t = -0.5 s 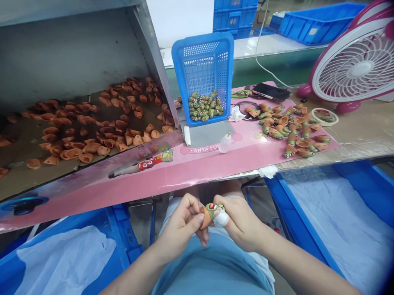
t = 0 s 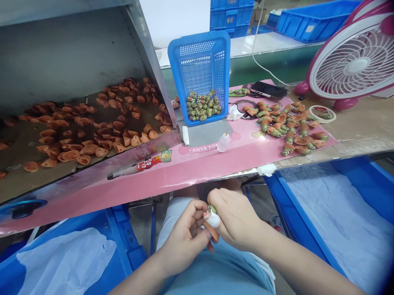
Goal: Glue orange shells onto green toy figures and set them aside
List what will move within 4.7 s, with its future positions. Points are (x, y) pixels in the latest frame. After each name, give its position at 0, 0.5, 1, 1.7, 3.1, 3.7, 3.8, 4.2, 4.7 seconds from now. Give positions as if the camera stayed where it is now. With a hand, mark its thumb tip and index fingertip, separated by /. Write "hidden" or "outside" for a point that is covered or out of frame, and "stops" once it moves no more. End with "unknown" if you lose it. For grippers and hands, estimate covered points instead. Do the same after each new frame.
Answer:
green toy figure with orange shell: (210, 221) (208, 225) (202, 234) (201, 239) (209, 207) (208, 203) (212, 204) (211, 192) (218, 198)
left hand: (213, 227)/(210, 214) (211, 234)/(211, 213) (212, 243)/(214, 238) (206, 247)/(210, 249) (205, 210)/(208, 199) (207, 203)/(208, 199) (212, 204)/(211, 200) (216, 197)/(215, 192) (227, 208)/(226, 188)
right hand: (206, 213)/(212, 213) (202, 254)/(200, 199) (210, 250)/(197, 211) (210, 242)/(198, 223) (215, 215)/(218, 208) (218, 229)/(218, 211) (232, 228)/(224, 214) (287, 236)/(238, 219) unknown

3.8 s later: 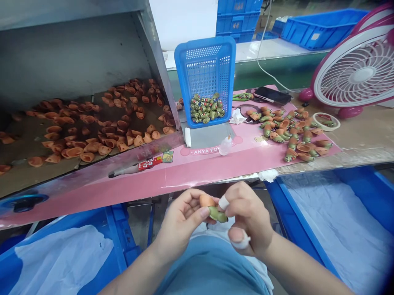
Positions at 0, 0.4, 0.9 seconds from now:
green toy figure with orange shell: (212, 208) (212, 196) (219, 203)
left hand: (212, 208)/(211, 204) (216, 201)/(215, 196) (227, 214)/(227, 193)
right hand: (232, 234)/(224, 219) (288, 247)/(239, 226) unknown

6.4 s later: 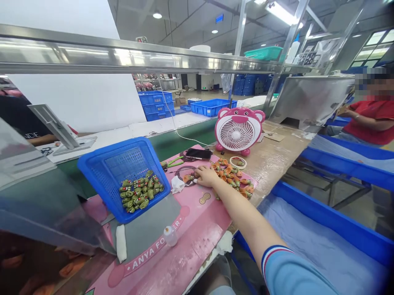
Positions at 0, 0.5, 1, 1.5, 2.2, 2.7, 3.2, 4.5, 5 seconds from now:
clear plastic glue bottle: (171, 238) (171, 238) (171, 238) (173, 246) (170, 246) (171, 246) (180, 273) hidden hidden
right hand: (196, 178)/(196, 171) (219, 208)/(220, 190) (191, 237)/(196, 209) (162, 265)/(168, 242) (160, 265)/(165, 245) (162, 262)/(165, 243) outside/(178, 269) unknown

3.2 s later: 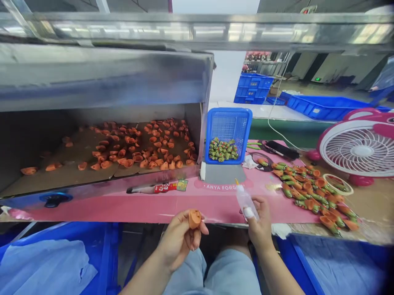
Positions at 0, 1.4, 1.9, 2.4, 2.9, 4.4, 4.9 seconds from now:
clear plastic glue bottle: (246, 203) hidden hidden (259, 283) (257, 286) (257, 277) (253, 281)
orange shell: (195, 219) (212, 239) stops
left hand: (199, 215)/(201, 217) (215, 234)/(217, 234) stops

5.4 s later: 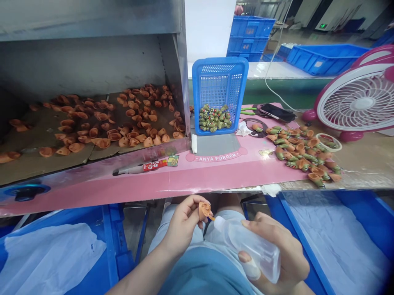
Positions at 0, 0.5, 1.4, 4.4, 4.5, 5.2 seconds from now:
clear plastic glue bottle: (249, 246) (252, 244) (252, 243) (200, 160) stops
orange shell: (204, 211) (204, 210) (203, 208) (185, 207) (185, 207) (214, 210)
green toy figure: hidden hidden hidden (214, 140) (214, 139) (231, 212)
right hand: (244, 253)/(247, 227) (247, 251)/(254, 224) (247, 250)/(251, 222) (212, 146)/(212, 143) (215, 146)/(215, 144) (235, 224)/(233, 213)

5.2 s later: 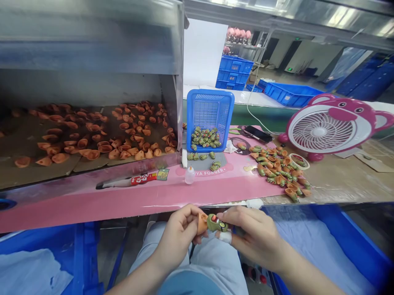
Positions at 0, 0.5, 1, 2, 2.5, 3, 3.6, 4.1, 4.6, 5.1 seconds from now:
green toy figure: (216, 223) (213, 222) (214, 220) (211, 218) (217, 223) (216, 217) (217, 217) (216, 227) (216, 234) (213, 229)
right hand: (220, 235)/(218, 223) (223, 231)/(213, 220) (224, 227)/(215, 220) (215, 227)/(210, 217) (226, 231)/(218, 228) (226, 224)/(217, 220) (221, 220)/(220, 215) (220, 236)/(216, 224) (216, 244)/(221, 239) (213, 235)/(217, 232)

